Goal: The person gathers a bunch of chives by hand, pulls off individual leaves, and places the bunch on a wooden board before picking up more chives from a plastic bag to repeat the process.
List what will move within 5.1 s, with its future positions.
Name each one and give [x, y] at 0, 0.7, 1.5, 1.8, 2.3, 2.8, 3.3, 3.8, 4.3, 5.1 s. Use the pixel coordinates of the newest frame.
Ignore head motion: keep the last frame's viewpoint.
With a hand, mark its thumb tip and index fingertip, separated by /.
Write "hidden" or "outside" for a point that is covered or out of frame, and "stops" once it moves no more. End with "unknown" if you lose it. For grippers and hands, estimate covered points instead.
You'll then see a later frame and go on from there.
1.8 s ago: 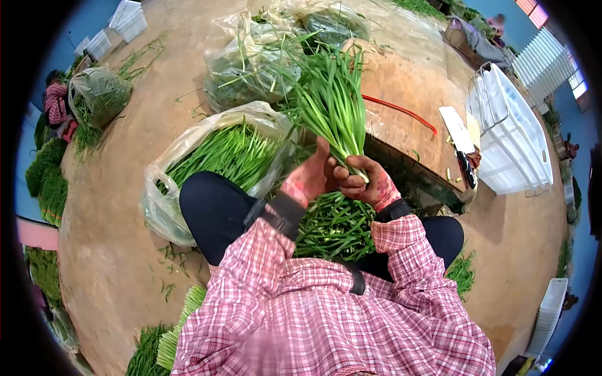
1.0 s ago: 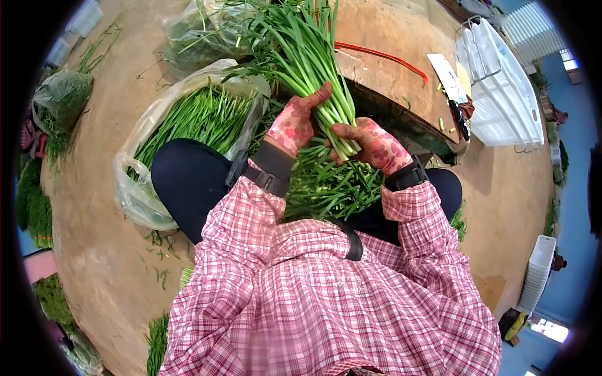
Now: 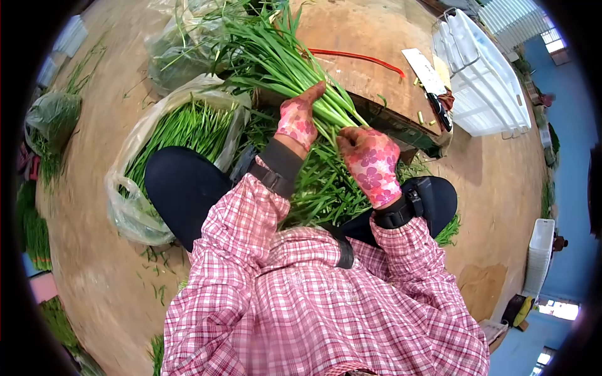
bunch of green chives: [296, 75] [285, 67] [380, 14] [410, 21] [372, 23] [415, 1] [344, 18] [337, 26] [344, 29] [352, 29]
red tie strip: [357, 56] [357, 56] [357, 56] [357, 56] [357, 56] [368, 55] [329, 49] [367, 43] [340, 43] [378, 56]
left hand: [321, 91]/[320, 83] [306, 84]/[315, 84] [388, 62]/[385, 34] [398, 73]/[400, 41] [392, 46]/[386, 45] [326, 47]/[327, 45] [316, 43]/[318, 39] [309, 37]/[305, 32] [297, 35]/[296, 33] [343, 46]/[346, 35]
right hand: [342, 138]/[345, 136] [332, 125]/[343, 105] [405, 12]/outside [409, 37]/[412, 26] [373, 79]/[375, 75] [421, 18]/[412, 21] [339, 45]/[336, 49] [353, 46]/[355, 66] [378, 52]/[379, 45] [355, 55]/[360, 61]

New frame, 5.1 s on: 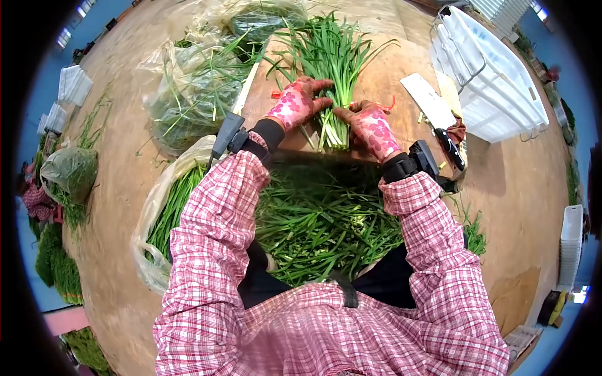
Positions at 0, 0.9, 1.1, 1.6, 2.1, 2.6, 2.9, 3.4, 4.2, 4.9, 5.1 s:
bunch of green chives: [333, 80] [332, 79] [331, 83] [337, 77] [333, 74] [346, 94] [346, 94] [346, 94] [328, 72] stops
single chive stalk: hidden hidden hidden hidden [358, 126] [377, 138] [385, 134] [414, 48] hidden hidden hidden
left hand: [328, 101]/[330, 85] [311, 200]/[310, 195] [306, 177]/[304, 170] [344, 99]/[343, 96] [355, 105]/[348, 91] [354, 171]/[355, 182] [388, 170]/[389, 163] [427, 52]/[424, 46] [358, 118]/[351, 89] [300, 235]/[297, 231] [169, 183]/[171, 177]
right hand: [342, 110]/[351, 113] [349, 106]/[368, 99] [349, 103]/[364, 99] [350, 110]/[359, 107] [361, 192]/[358, 184] [377, 181]/[370, 178] [370, 272]/[368, 261] [403, 103]/[390, 117] [337, 46]/[339, 39] [294, 114]/[301, 105] [238, 200]/[242, 192]

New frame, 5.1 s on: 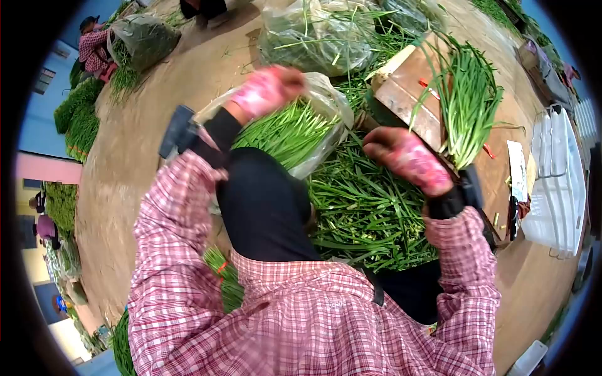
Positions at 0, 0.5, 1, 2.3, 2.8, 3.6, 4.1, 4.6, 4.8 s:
bunch of green chives: hidden [287, 139] [292, 144] [300, 149] [300, 145] [305, 137] [319, 142] [394, 184] [459, 226]
left hand: [299, 88]/[302, 84] [315, 148]/[296, 126] [302, 147]/[296, 130] [302, 116]/[300, 113] [288, 106]/[283, 98] [297, 126]/[297, 120] [408, 110]/[423, 110] [346, 139]/[352, 128] [354, 223]/[411, 238]
right hand: [369, 148]/[369, 144] [322, 135]/[326, 144] [339, 149]/[341, 153] [316, 123]/[322, 115] [320, 125]/[323, 122] [314, 113]/[320, 104] [333, 121]/[341, 114] [437, 143]/[447, 131] [466, 193]/[497, 174]

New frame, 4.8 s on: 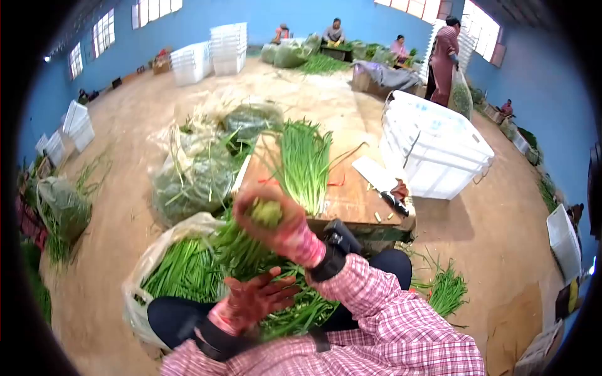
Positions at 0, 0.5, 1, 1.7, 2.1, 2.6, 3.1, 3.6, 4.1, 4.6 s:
bunch of green chives: [249, 235] [226, 269] [237, 190] [179, 230] [175, 257] [183, 263] [186, 258] [184, 249] [179, 247] [179, 245]
left hand: [227, 275]/[281, 271] [210, 254]/[245, 235] [265, 203]/[250, 177] [167, 220]/[171, 207] [173, 256]/[159, 234] [157, 262]/[143, 240] [164, 245]/[171, 235] [176, 236]/[181, 226] stops
right hand: [242, 221]/[242, 202] [276, 340]/[264, 343] [239, 204]/[237, 173] [282, 225]/[281, 217] [241, 264]/[234, 246] [261, 240]/[257, 232] [251, 267]/[244, 262] [248, 262]/[251, 256] [251, 239]/[251, 237] [251, 259]/[240, 244]

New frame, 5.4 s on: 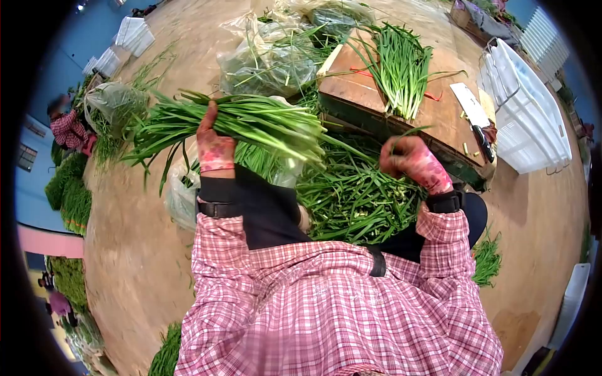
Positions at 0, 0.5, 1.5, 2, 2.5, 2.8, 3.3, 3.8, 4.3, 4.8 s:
bunch of green chives: [230, 122] [230, 125] [248, 114] [245, 102] [260, 99] [263, 100] [276, 106] [269, 101] [275, 97] [284, 98]
left hand: [212, 103]/[219, 98] [199, 112]/[202, 100] [223, 99]/[234, 90] [220, 81]/[231, 79] [255, 86]/[246, 82] [243, 83]/[251, 82] [252, 86]/[260, 85] [240, 78]/[250, 76] [253, 74]/[258, 75] [250, 82]/[257, 77]
right hand: [385, 164]/[385, 163] [381, 148]/[383, 147] [341, 155]/[322, 136] [348, 160]/[353, 145] [343, 125]/[348, 123] [367, 132]/[371, 125] [360, 149]/[366, 147] [363, 121]/[362, 122] [355, 112]/[348, 121] [363, 116]/[354, 120]

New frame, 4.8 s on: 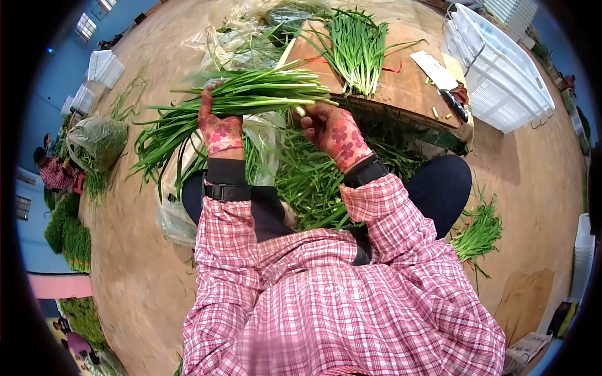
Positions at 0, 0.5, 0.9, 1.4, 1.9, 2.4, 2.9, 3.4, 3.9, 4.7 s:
bunch of green chives: [235, 99] [236, 98] [226, 99] [217, 95] [201, 94] [214, 113] [217, 121] [261, 27] [251, 35] [225, 54]
left hand: [204, 91]/[210, 86] [195, 101]/[203, 92] [185, 105]/[191, 95] [173, 106]/[177, 98] [154, 117]/[157, 104] [163, 117]/[170, 102] [179, 110]/[182, 90] [275, 17]/[278, 6] [266, 25]/[267, 26] [248, 45]/[246, 51]
right hand: [313, 99]/[306, 105] [308, 111]/[294, 109] [319, 113]/[316, 112] [314, 114]/[310, 111] [325, 136]/[338, 109] [300, 114]/[298, 98] [328, 84]/[312, 86] [272, 78]/[273, 56] [277, 72]/[276, 50] [261, 117]/[284, 76]

